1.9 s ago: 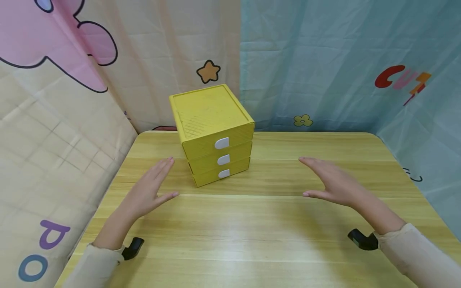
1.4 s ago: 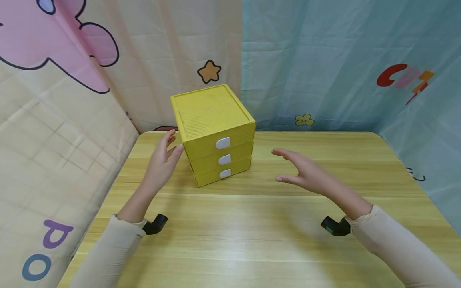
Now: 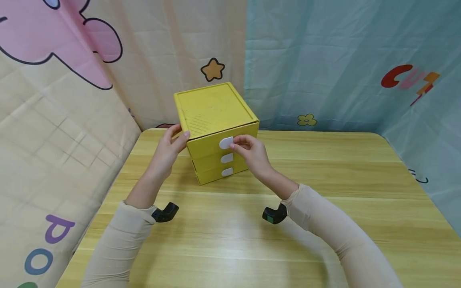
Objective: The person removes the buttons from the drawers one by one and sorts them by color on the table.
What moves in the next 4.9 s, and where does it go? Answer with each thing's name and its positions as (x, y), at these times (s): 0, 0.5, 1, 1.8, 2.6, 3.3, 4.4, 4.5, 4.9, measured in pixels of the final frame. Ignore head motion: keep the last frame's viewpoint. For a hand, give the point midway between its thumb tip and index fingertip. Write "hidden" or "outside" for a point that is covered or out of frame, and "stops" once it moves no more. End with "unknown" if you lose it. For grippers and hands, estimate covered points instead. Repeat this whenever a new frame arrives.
yellow drawer with white handle: (223, 140) (228, 154) (234, 162) (237, 170) stops
pink dome button: hidden (258, 176) (258, 176) (258, 176) (258, 176) (256, 173) (314, 162) (313, 167) (305, 177)
right hand: (229, 144) (239, 162) (250, 184) (261, 203) (254, 170) (253, 174) (317, 159) (315, 164) (307, 174)

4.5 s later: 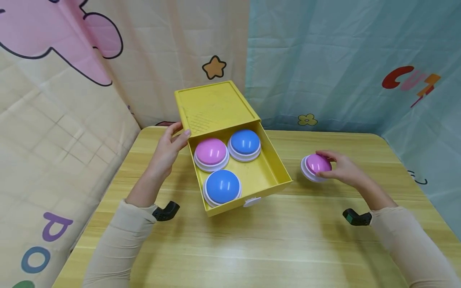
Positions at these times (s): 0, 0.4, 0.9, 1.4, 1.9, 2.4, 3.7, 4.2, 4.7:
pink dome button: (316, 167) (308, 177) (303, 178) stops
blue dome button: (223, 187) (223, 187) (223, 187) (223, 187) (223, 187) (222, 187) (284, 148) (321, 171) (324, 197)
right hand: (316, 164) (308, 174) (308, 166) (291, 144) (237, 169) (223, 185) (290, 149) (326, 171) (328, 197)

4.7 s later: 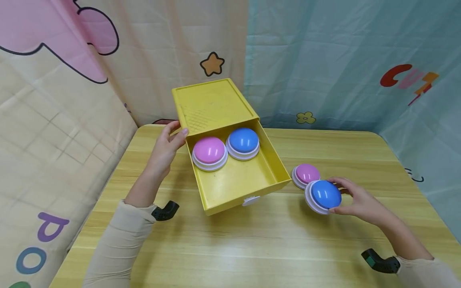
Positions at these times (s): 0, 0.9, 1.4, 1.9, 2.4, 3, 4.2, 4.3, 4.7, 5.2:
blue dome button: (323, 196) (320, 209) stops
blue dome button: (243, 142) (243, 142) (243, 142) (243, 142) (243, 142) (242, 143) (269, 134) (279, 131) (331, 144) (361, 183)
right hand: (327, 196) (324, 209) (327, 187) (311, 152) (264, 139) (241, 143) (269, 132) (279, 129) (331, 143) (361, 181)

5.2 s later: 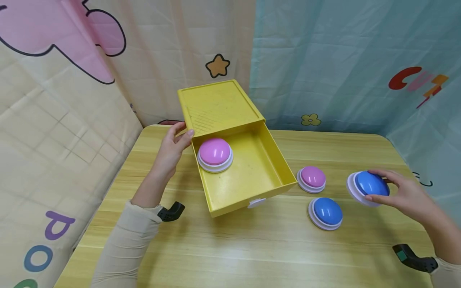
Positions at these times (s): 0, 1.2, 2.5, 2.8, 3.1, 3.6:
blue dome button: (369, 186) (365, 216) stops
right hand: (368, 185) (362, 211) (307, 142) (279, 137) (243, 140) (218, 157)

